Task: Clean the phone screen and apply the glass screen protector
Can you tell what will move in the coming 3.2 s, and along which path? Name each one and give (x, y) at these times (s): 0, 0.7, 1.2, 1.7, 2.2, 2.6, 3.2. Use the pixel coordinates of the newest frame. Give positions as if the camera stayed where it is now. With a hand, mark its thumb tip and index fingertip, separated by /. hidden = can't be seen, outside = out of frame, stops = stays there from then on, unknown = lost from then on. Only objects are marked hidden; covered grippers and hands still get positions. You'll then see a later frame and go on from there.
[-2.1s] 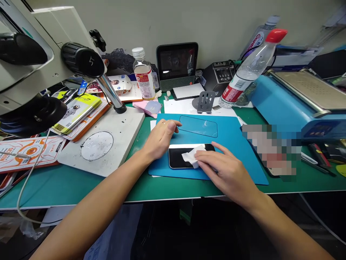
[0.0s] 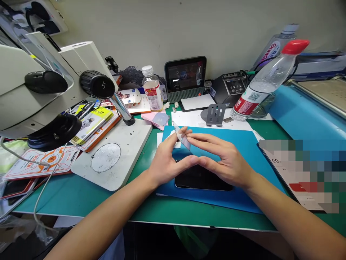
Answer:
glass screen protector: (182, 137) (195, 141) (196, 144) (207, 166) (204, 173) (205, 175) (205, 176)
left hand: (200, 158)/(190, 128) (195, 155)/(190, 125) (196, 159)/(191, 126) (199, 198)/(191, 139) (185, 193)/(181, 158) (182, 188)/(181, 161) (180, 185)/(180, 161)
right hand: (195, 159)/(185, 140) (211, 166)/(198, 136) (205, 157)/(197, 133) (214, 176)/(211, 142) (216, 185)/(213, 153) (221, 189)/(215, 157) (224, 185)/(217, 158)

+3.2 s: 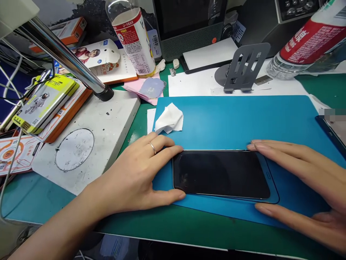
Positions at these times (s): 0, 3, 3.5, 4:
glass screen protector: (225, 176) (215, 178) (220, 173) (220, 173)
right hand: (257, 187)/(251, 145) (255, 203)/(247, 152) unknown

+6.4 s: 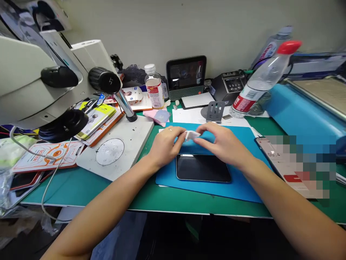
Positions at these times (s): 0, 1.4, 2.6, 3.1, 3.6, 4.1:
white cleaning wipe: (191, 135) (197, 141) (192, 156) (195, 162) (192, 163) (207, 161)
left hand: (187, 134)/(188, 137) (189, 138)/(189, 138) (176, 126)/(179, 130) (177, 127)/(179, 133) (179, 131)/(183, 133) (186, 166)/(184, 153)
right hand: (194, 137)/(196, 135) (202, 136)/(201, 138) (189, 156)/(186, 157) (196, 167)/(192, 165) (198, 172)/(190, 166) (220, 157)/(215, 159)

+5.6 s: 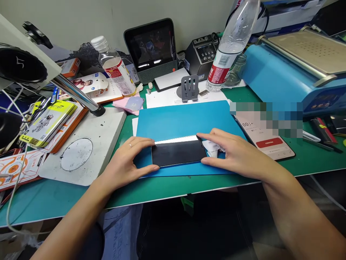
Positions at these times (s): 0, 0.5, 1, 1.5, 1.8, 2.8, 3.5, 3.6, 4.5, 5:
white cleaning wipe: (211, 148) (211, 148) (211, 147) (208, 143) (186, 142) (163, 128) (163, 130) (161, 133) (148, 141) (153, 140)
glass screen protector: (179, 152) (179, 151) (179, 151) (177, 151) (172, 151) (176, 151) (170, 142) (169, 143) (166, 139) (167, 138)
black smartphone: (179, 152) (179, 152) (179, 152) (177, 151) (173, 152) (176, 152) (170, 143) (169, 144) (167, 139) (167, 139)
left hand: (157, 164)/(156, 146) (157, 165)/(157, 146) (158, 165)/(157, 148) (157, 164)/(155, 150) (153, 158)/(153, 140) (157, 163)/(156, 138) (156, 149)/(155, 129) (156, 149)/(155, 129) (149, 152)/(150, 135) (147, 148)/(153, 132)
right hand: (200, 158)/(194, 135) (199, 158)/(194, 135) (199, 157)/(193, 135) (207, 143)/(196, 129) (182, 145)/(179, 143) (160, 127)/(161, 127) (161, 131)/(159, 133) (159, 135)/(156, 136) (159, 150)/(153, 152) (160, 150)/(155, 152)

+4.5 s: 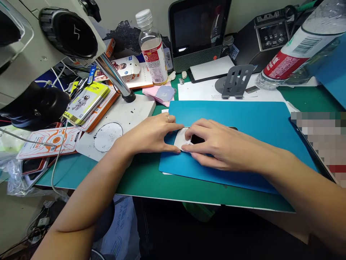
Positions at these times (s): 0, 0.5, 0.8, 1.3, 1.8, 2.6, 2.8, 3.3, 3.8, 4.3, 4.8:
white cleaning wipe: (183, 139) (188, 139) (187, 140) (193, 141) (190, 139) (191, 135) (188, 132) (194, 132) (190, 135) (212, 154) (220, 143)
left hand: (181, 151)/(182, 133) (178, 146)/(186, 129) (177, 143)/(186, 130) (177, 140)/(185, 128) (175, 131)/(184, 129) (178, 127)/(177, 129) (178, 127)/(177, 129) (177, 126)/(177, 130) (176, 125)/(177, 128) (184, 130)/(182, 129) (187, 154)/(187, 127)
right hand: (196, 152)/(186, 152) (197, 152)/(188, 153) (196, 153)/(187, 153) (198, 153)/(190, 155) (194, 148)/(188, 148) (192, 136)/(189, 137) (192, 136)/(187, 135) (194, 133)/(191, 134) (192, 139)/(190, 141) (210, 163)/(203, 151) (217, 146)/(210, 142)

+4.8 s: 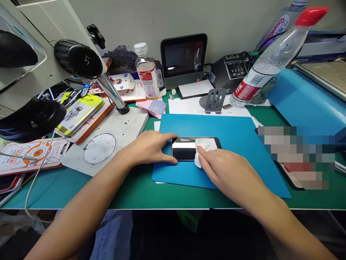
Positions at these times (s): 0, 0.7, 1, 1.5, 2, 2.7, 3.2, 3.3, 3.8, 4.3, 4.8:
white cleaning wipe: (204, 150) (200, 144) (213, 155) (224, 158) (223, 153) (226, 153) (225, 152) (227, 155) (226, 151) (199, 156) (226, 161)
right hand: (202, 153)/(197, 150) (199, 148)/(197, 150) (214, 155)/(205, 151) (226, 161)/(215, 154) (225, 155)/(215, 150) (226, 157)/(217, 149) (226, 156)/(217, 148) (227, 161)/(218, 151) (224, 161)/(217, 149) (195, 176)/(192, 157) (233, 169)/(220, 160)

